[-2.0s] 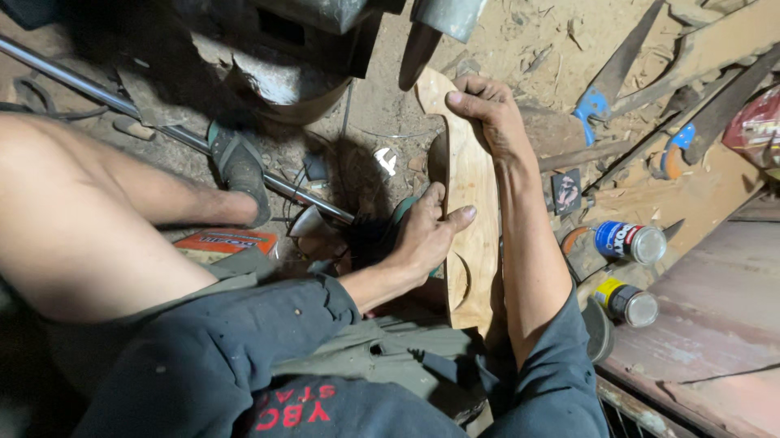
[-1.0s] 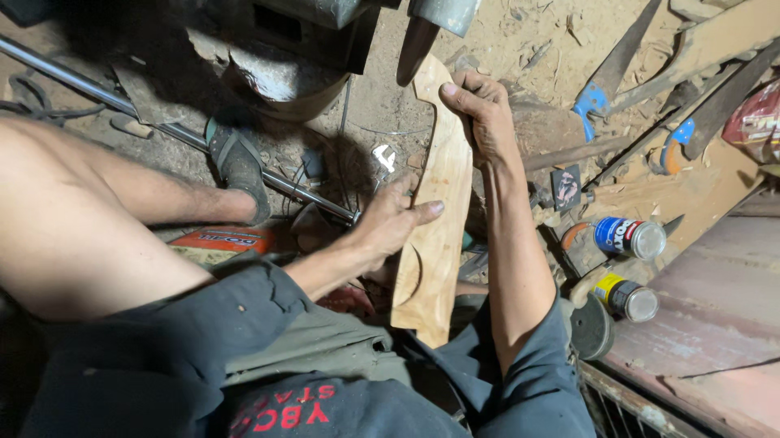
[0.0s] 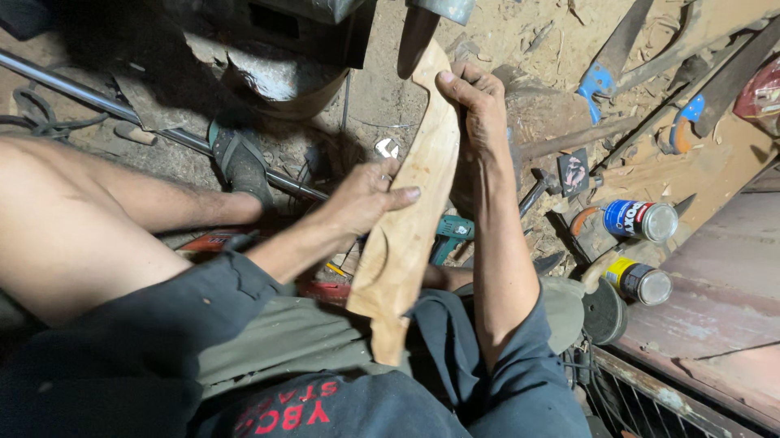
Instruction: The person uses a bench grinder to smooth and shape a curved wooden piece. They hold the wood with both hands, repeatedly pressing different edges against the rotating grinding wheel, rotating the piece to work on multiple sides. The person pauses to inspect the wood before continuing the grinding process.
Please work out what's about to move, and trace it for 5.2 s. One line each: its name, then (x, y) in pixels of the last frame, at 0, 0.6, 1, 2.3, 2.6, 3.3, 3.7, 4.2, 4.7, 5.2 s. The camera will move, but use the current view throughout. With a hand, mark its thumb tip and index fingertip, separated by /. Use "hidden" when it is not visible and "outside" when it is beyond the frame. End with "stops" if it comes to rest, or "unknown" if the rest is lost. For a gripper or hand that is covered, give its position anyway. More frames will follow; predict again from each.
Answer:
curved light wooden piece: (416, 204) (466, 187) (475, 185) (387, 183) (383, 179) (384, 178) (409, 173) (399, 167) (407, 173) (358, 109)
left hand: (418, 196)/(420, 174) (461, 203)/(455, 167) (479, 206)/(470, 186) (377, 175)/(373, 163) (372, 172)/(369, 161) (377, 175)/(373, 164) (392, 184)/(383, 161) (379, 189)/(381, 164) (379, 187)/(374, 158) (190, 76)/(187, 66)
right hand: (443, 75)/(440, 82) (541, 84)/(527, 70) (564, 95)/(547, 79) (444, 95)/(441, 93) (434, 92)/(434, 86) (442, 97)/(441, 91) (474, 119)/(470, 103) (472, 140)/(472, 123) (490, 122)/(496, 112) (513, 151)/(517, 126)

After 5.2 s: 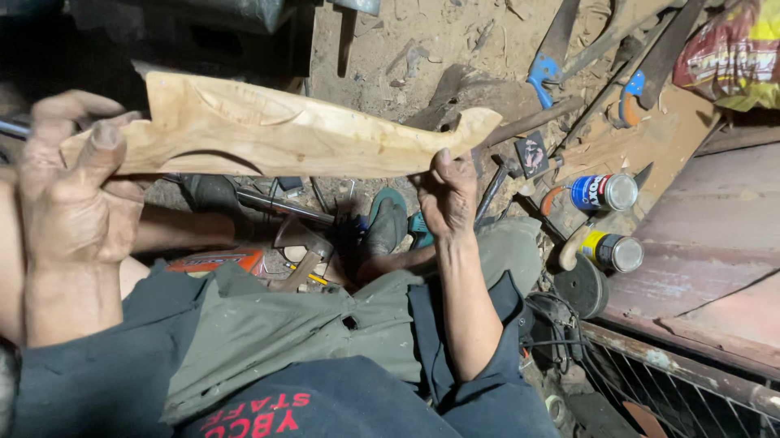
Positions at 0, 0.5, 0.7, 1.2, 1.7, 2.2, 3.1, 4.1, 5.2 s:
curved light wooden piece: (286, 136) (319, 140) (321, 142) (345, 166) (351, 179) (367, 163) (398, 120) (401, 43) (399, 43)
left hand: (108, 129)/(105, 119) (154, 139)/(154, 131) (166, 144)/(163, 136) (222, 173)/(218, 152) (294, 202)/(289, 186) (311, 202)/(319, 197) (338, 206)/(334, 197) (395, 184)/(405, 188) (392, 185)/(402, 184)
right hand: (446, 154)/(448, 130) (428, 152)/(434, 125) (427, 148)/(431, 122) (454, 133)/(448, 127) (432, 130)/(425, 124) (415, 137)/(402, 126) (422, 144)/(424, 152) (382, 96)/(373, 79) (378, 98)/(369, 78)

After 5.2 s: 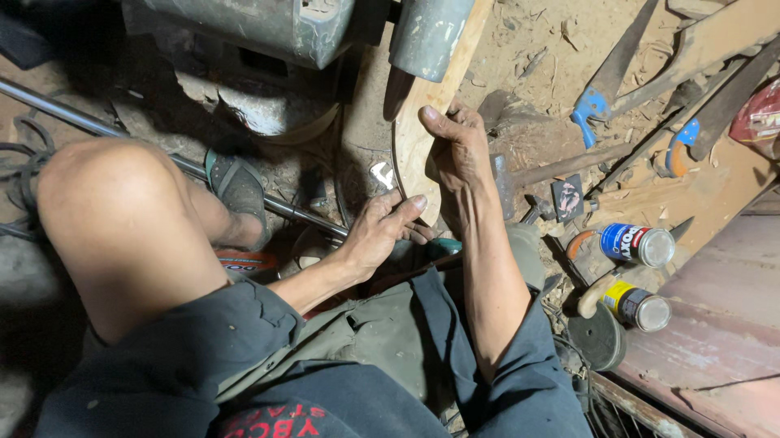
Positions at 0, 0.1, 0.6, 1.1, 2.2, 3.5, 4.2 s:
curved light wooden piece: (457, 63) (460, 63) (461, 61) (467, 46) (473, 44) (484, 44) (495, 42)
left hand: (423, 201)/(432, 201) (421, 203)/(430, 200) (421, 197)/(431, 199) (419, 185)/(431, 189) (432, 183)/(446, 205) (423, 160)/(435, 185) (417, 146)/(430, 173)
right hand: (426, 113)/(420, 92) (426, 111)/(421, 92) (424, 111)/(418, 89) (430, 96)/(423, 78) (435, 81)/(438, 67) (457, 64)/(463, 69) (466, 59)/(469, 72)

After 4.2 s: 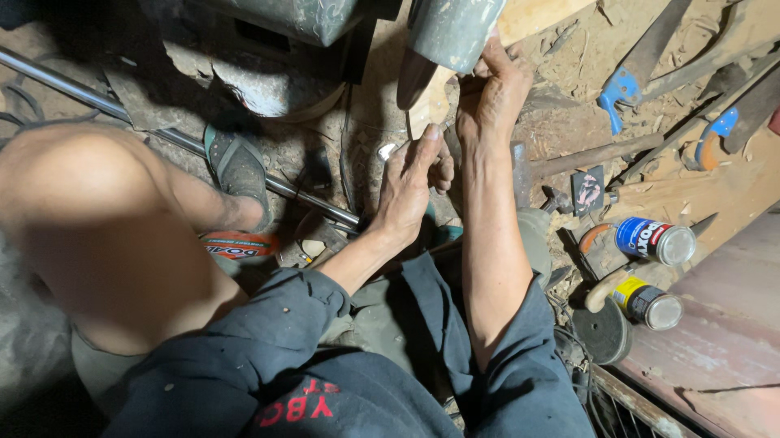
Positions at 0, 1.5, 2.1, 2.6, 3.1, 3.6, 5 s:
curved light wooden piece: (529, 15) (540, 13) (533, 9) (527, 8) (519, 9) (503, 8) (470, 54)
left hand: (433, 132)/(445, 161) (431, 117)/(446, 151) (432, 129)/(447, 159) (434, 143)/(448, 171) (438, 151)/(451, 177) (442, 174)/(454, 202) (432, 192)/(444, 187)
right hand: (492, 32)/(495, 48) (495, 29)/(506, 33) (489, 35)/(492, 42) (479, 37)/(482, 45) (475, 45)/(479, 45) (450, 58)/(452, 50) (443, 124)/(435, 108)

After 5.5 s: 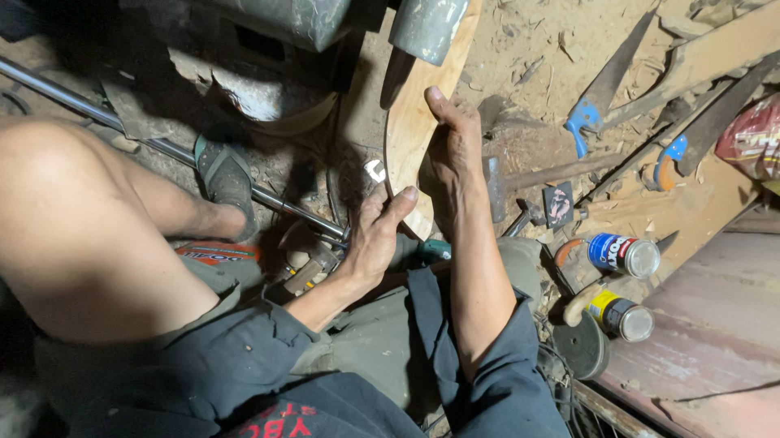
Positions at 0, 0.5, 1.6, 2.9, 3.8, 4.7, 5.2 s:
curved light wooden piece: (434, 83) (432, 96) (418, 150) (415, 154) (453, 127) (426, 169) (437, 159)
left hand: (411, 192)/(418, 174) (418, 191)/(424, 179) (398, 185)/(390, 162) (392, 195)/(392, 177) (406, 195)/(392, 164) (423, 181)/(414, 177) (421, 173)/(413, 174)
right hand: (434, 93)/(431, 97) (459, 105)/(453, 101) (438, 84)/(454, 45) (421, 88)/(434, 50) (452, 143)/(464, 100) (418, 111)/(418, 104) (486, 120)/(462, 127)

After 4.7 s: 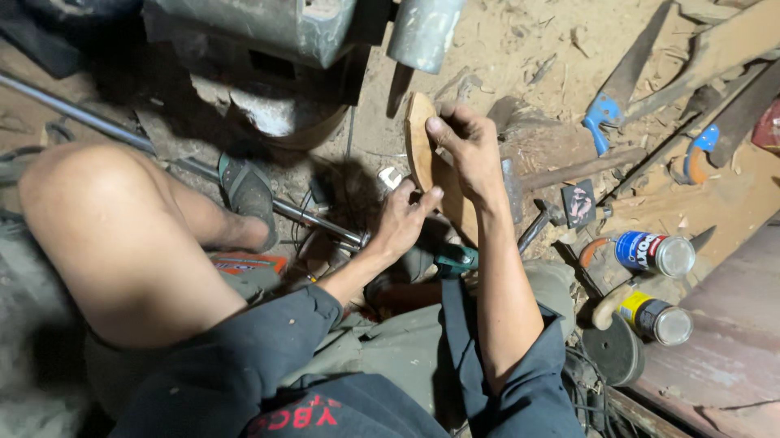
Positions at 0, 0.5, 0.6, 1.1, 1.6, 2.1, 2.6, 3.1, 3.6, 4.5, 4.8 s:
curved light wooden piece: (441, 180) (451, 170) (454, 164) (496, 149) (547, 97) (553, 42) (550, 46) (551, 51) (549, 51) (547, 53) (527, 72)
left hand: (439, 192)/(430, 188) (437, 184)/(430, 185) (440, 186)/(440, 173) (432, 175)/(438, 142) (454, 151)/(471, 166) (445, 109)/(464, 136) (444, 108)/(465, 133) (444, 108)/(459, 133) (444, 104)/(459, 132) (448, 105)/(462, 132) (483, 140)/(487, 126)
right hand: (429, 126)/(429, 119) (496, 130)/(473, 138) (542, 138)/(486, 179) (473, 184)/(454, 177) (499, 102)/(494, 96) (489, 57)/(481, 53) (486, 54)/(476, 54) (488, 55)/(480, 59) (486, 56)/(476, 58) (491, 54)/(477, 61) (540, 89)/(511, 77)

